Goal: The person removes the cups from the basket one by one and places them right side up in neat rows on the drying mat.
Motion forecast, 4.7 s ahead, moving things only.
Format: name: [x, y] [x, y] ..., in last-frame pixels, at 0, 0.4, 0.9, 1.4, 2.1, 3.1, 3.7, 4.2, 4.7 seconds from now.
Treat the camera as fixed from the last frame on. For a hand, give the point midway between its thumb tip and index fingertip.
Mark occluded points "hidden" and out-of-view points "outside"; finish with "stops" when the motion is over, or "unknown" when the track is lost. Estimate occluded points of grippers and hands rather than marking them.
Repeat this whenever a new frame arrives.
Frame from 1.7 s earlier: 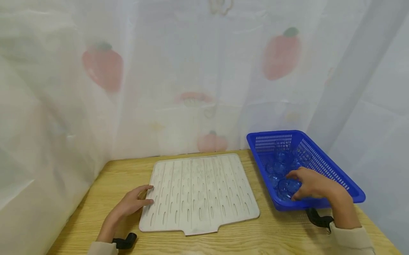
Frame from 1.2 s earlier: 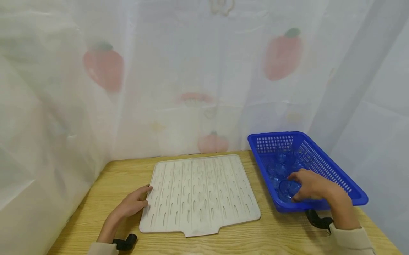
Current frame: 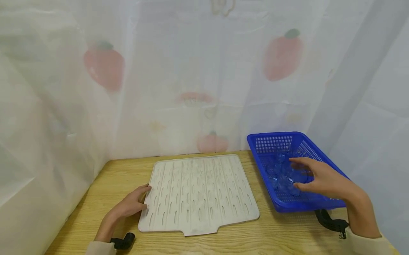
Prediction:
clear blue cup: [291, 177] [292, 169] [288, 160] [275, 160] [236, 163] [176, 174] [164, 179] [161, 179] [160, 179]
right hand: [291, 173] [292, 164] [287, 158] [273, 156] [233, 159] [172, 170] [159, 175] stops

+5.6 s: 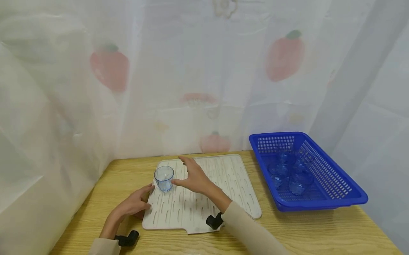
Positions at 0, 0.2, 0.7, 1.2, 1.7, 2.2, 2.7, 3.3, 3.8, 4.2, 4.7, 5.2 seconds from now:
clear blue cup: [300, 183] [300, 183] [300, 183] [300, 183] [300, 183] [300, 183] [300, 183] [299, 184] [299, 184] [302, 177] [306, 168] [307, 161]
right hand: [173, 169] [183, 169] [212, 168] [254, 160] [286, 156] [297, 160] [298, 170] [299, 178] [299, 178] [302, 170] [309, 162] [309, 155]

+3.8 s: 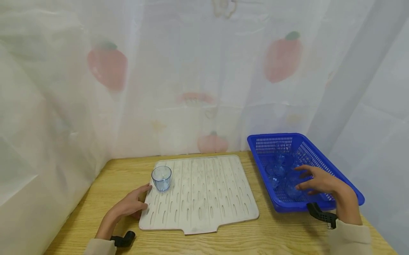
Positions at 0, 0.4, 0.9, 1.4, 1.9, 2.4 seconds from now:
clear blue cup: [297, 186] [299, 179] [304, 170] [304, 162] [295, 160] [270, 160]
right hand: [297, 179] [299, 171] [307, 163] [307, 156] [296, 152] [272, 154]

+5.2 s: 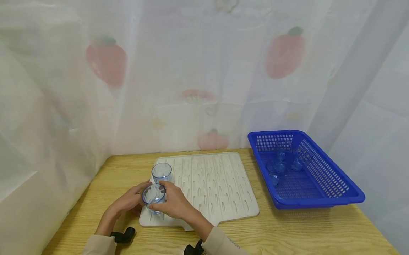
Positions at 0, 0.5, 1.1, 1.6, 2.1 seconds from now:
right hand: [152, 194] [152, 195] [155, 196] [174, 171] [236, 130]

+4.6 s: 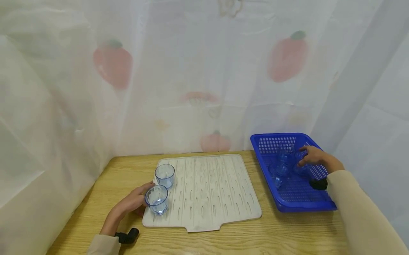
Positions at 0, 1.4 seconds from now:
clear blue cup: [302, 161] [304, 147]
right hand: [300, 159] [301, 142]

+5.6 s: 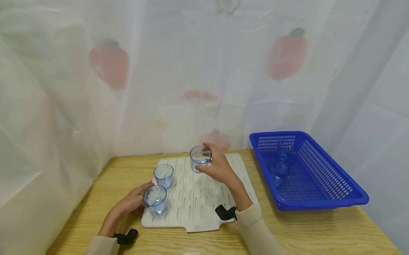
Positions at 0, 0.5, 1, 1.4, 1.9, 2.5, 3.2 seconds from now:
clear blue cup: [201, 159] [193, 166] [189, 172] stops
right hand: [198, 156] [191, 164] [188, 169] [188, 171] [188, 173] [192, 164] [209, 149]

